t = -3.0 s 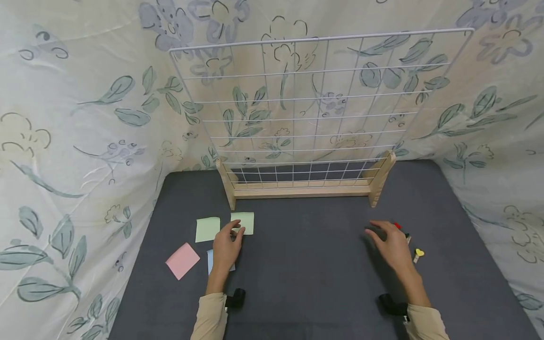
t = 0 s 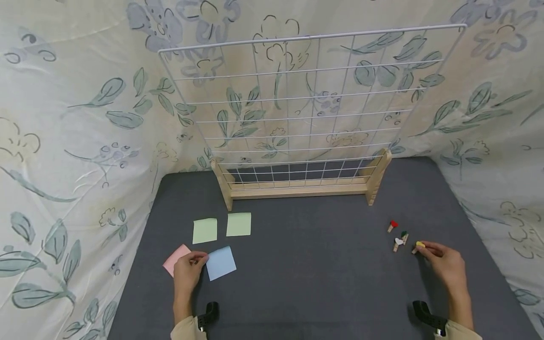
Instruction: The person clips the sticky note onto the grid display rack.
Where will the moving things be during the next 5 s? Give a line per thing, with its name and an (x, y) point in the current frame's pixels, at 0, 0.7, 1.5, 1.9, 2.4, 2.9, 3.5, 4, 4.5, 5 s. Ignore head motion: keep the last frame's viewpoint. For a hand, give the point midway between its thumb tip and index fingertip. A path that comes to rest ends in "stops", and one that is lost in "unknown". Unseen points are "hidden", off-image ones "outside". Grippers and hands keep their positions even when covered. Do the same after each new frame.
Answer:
blue sticky note: (221, 263) (218, 251) (219, 248) (220, 245) (225, 239) (224, 236) (225, 232) (226, 227) (229, 223) (230, 218)
wooden clip with yellow heart: (418, 246) (420, 243) (410, 230) (397, 224) (382, 215) (356, 206) (339, 199) (334, 196) (329, 194) (323, 191)
left hand: (206, 258) (202, 251) (203, 242) (205, 238) (211, 232) (211, 229) (210, 224) (213, 219) (215, 215) (217, 209)
right hand: (426, 247) (427, 244) (414, 228) (402, 221) (383, 213) (358, 204) (341, 197) (337, 195) (330, 191) (326, 188)

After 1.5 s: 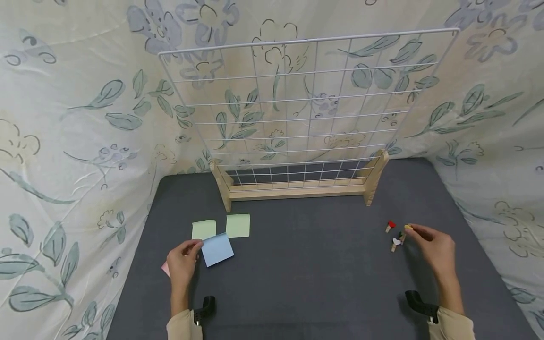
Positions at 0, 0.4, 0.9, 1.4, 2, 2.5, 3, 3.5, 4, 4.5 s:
blue sticky note: (218, 249) (219, 247) (224, 240) (224, 237) (224, 233) (225, 228) (228, 224) (229, 219) (230, 213) (233, 206)
wooden clip with yellow heart: (407, 230) (395, 224) (379, 215) (355, 207) (338, 199) (333, 196) (328, 194) (322, 191) (316, 187) (311, 181)
left hand: (201, 244) (204, 240) (210, 233) (210, 230) (209, 225) (212, 220) (214, 216) (216, 210) (216, 203) (218, 195)
right hand: (412, 228) (400, 221) (380, 213) (356, 205) (340, 198) (335, 195) (329, 192) (324, 189) (317, 185) (312, 179)

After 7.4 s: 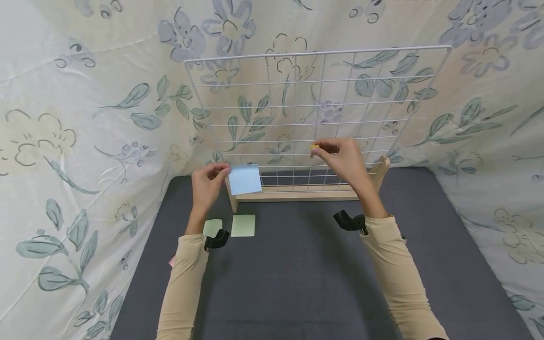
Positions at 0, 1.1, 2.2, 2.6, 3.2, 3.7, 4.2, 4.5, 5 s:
blue sticky note: (245, 179) (241, 157) (237, 140) (234, 127) (228, 107) (226, 99) (227, 89) stops
wooden clip with yellow heart: (314, 149) (296, 132) (283, 111) (273, 105) (255, 84) (244, 71) (226, 48) (223, 48) (222, 53)
left hand: (230, 168) (225, 145) (221, 124) (216, 111) (208, 90) (206, 79) (207, 70) stops
right hand: (315, 147) (295, 131) (283, 110) (273, 103) (254, 81) (242, 66) (225, 42) (221, 43) (221, 47)

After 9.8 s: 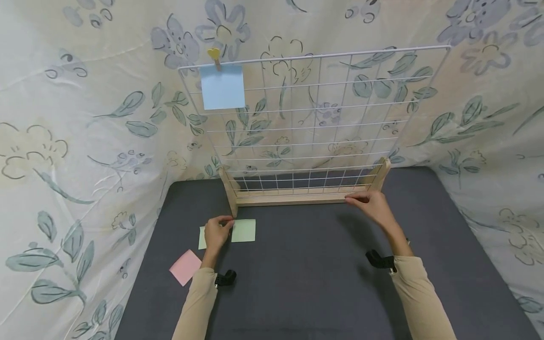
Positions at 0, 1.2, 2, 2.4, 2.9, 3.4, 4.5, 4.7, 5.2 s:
light green sticky note: (244, 230) (249, 230) (250, 231) (251, 232) (249, 229) (250, 224) (253, 216) (253, 215) (255, 206)
wooden clip with white heart: hidden (399, 249) (398, 248) (395, 249) (387, 246) (375, 234) (353, 211) (350, 208) (343, 197)
left hand: (234, 220) (237, 225) (237, 226) (239, 226) (239, 221) (240, 216) (243, 207) (242, 205) (243, 196)
right hand: (349, 198) (415, 237) (402, 249) (399, 246) (390, 244) (378, 231) (354, 208) (351, 205) (343, 193)

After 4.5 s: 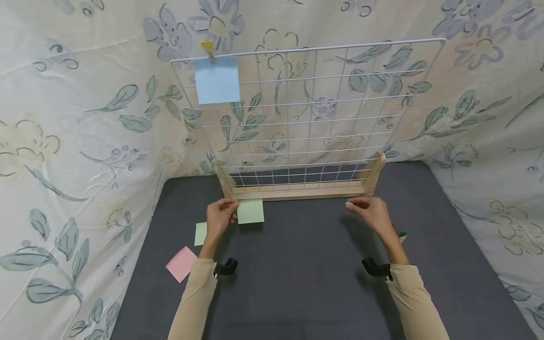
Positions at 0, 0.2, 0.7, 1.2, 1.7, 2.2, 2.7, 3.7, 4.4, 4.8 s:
light green sticky note: (250, 212) (250, 210) (252, 201) (256, 192) (258, 183) (262, 175) (269, 164) (273, 145) (273, 123) (273, 113)
wooden clip with white heart: (348, 206) (346, 203) (339, 192) (330, 180) (323, 167) (319, 156) (312, 140) (308, 115) (309, 96) (309, 82)
left hand: (239, 203) (238, 201) (240, 191) (244, 182) (246, 171) (249, 163) (255, 151) (257, 130) (253, 106) (254, 96)
right hand: (350, 203) (347, 199) (339, 188) (330, 176) (323, 163) (319, 152) (312, 137) (308, 111) (310, 91) (310, 77)

